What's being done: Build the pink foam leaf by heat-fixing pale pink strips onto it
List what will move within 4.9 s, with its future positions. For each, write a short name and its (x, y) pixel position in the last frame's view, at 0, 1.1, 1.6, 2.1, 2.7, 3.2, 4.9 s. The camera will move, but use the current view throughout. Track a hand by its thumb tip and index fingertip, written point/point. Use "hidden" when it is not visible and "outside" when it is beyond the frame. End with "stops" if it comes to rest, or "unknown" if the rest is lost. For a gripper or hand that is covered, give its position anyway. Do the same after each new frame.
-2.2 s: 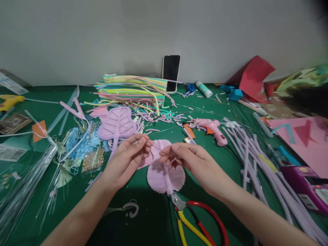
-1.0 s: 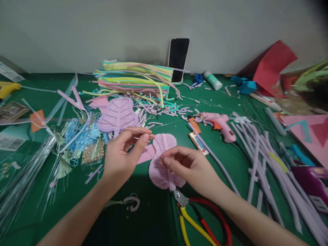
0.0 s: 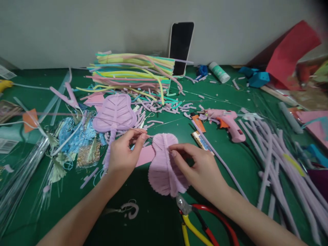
thin pale pink wire strip: (152, 138) (153, 137) (153, 137) (148, 134) (148, 134) (148, 136) (136, 126)
left hand: (145, 135)/(146, 135) (150, 133)/(149, 135) (150, 132)/(149, 133) (149, 133)/(149, 134) (148, 134)/(148, 134) (147, 133)/(148, 135) (134, 123)/(137, 124)
right hand: (175, 153)/(169, 151) (166, 159)/(162, 149) (168, 157)/(167, 149) (202, 130)/(204, 126) (216, 126)/(234, 126) (216, 124)/(233, 125) unknown

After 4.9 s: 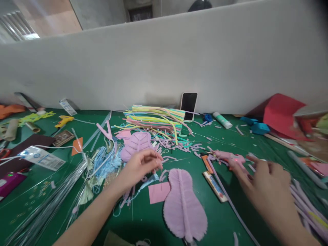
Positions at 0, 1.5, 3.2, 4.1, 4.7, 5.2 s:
thin pale pink wire strip: (160, 160) (184, 186) (172, 170) (206, 200) (195, 193) (176, 183)
scissors with red and yellow handles: outside outside outside outside (211, 242) (218, 193)
left hand: (160, 158)/(160, 159) (180, 178)/(180, 182) (171, 174)/(168, 177) (198, 205)/(202, 206) (187, 200)/(192, 201) (173, 190)/(172, 187)

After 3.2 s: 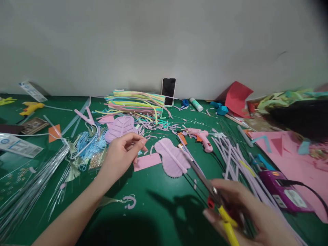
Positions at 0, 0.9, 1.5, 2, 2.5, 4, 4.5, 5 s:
pink leaf with scalloped edge: (173, 158) (173, 158) (173, 158) (173, 158) (173, 158) (171, 157) (164, 171) (164, 171)
thin pale pink wire strip: (149, 139) (171, 153) (165, 152) (152, 150) hidden (147, 145) (147, 151) (146, 153)
scissors with red and yellow handles: (215, 196) (179, 180) (172, 178) (183, 153) (203, 152) (198, 151) stops
left hand: (147, 141)/(146, 145) (165, 157)/(169, 159) (158, 157)/(163, 159) (150, 154)/(150, 154) (149, 153)/(150, 156) (145, 142)/(143, 143) (146, 148)/(143, 150) (145, 148)/(142, 150)
right hand: (213, 214)/(208, 190) (178, 203)/(167, 175) (166, 185)/(163, 177) (170, 149)/(179, 151) (202, 154)/(210, 152) (176, 171)/(177, 155) (164, 185)/(170, 179) (168, 164)/(169, 163)

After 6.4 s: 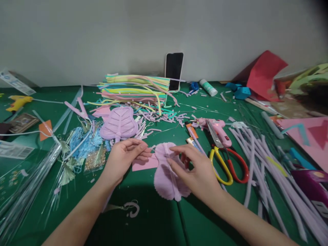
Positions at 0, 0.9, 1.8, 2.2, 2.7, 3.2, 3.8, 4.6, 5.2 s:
thin pale pink wire strip: (154, 150) (159, 157) (157, 154) (163, 143) (163, 143) (164, 143) (164, 143) (165, 137) (167, 138)
orange lighter: (192, 131) (192, 131) (192, 131) (192, 129) (194, 141) (191, 145) (185, 153) (185, 145) (183, 144)
left hand: (148, 144)/(145, 146) (153, 154)/(148, 174) (153, 157)/(154, 156) (150, 157)/(153, 152) (150, 157)/(154, 152) (150, 157)/(153, 153) (149, 157)/(153, 152) (151, 153)/(155, 146) (153, 155)/(158, 151)
right hand: (171, 161)/(170, 154) (179, 159)/(178, 161) (199, 130)/(202, 137) (190, 132)/(193, 134) (195, 132)/(188, 145) (190, 142)/(189, 149) (184, 153)/(185, 156) (185, 138)/(189, 153) (183, 142)/(187, 150)

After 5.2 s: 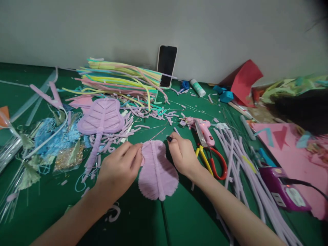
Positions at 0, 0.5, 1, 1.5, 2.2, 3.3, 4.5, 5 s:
orange lighter: (171, 142) (169, 140) (168, 140) (167, 142) (165, 141) (161, 143) (179, 134) (180, 147)
right hand: (171, 140)/(174, 148) (169, 139)/(170, 146) (169, 139)/(170, 146) (167, 140)/(168, 147) (165, 141)/(166, 147) (163, 143)/(163, 149) (179, 131)/(182, 138) (159, 147)/(158, 147)

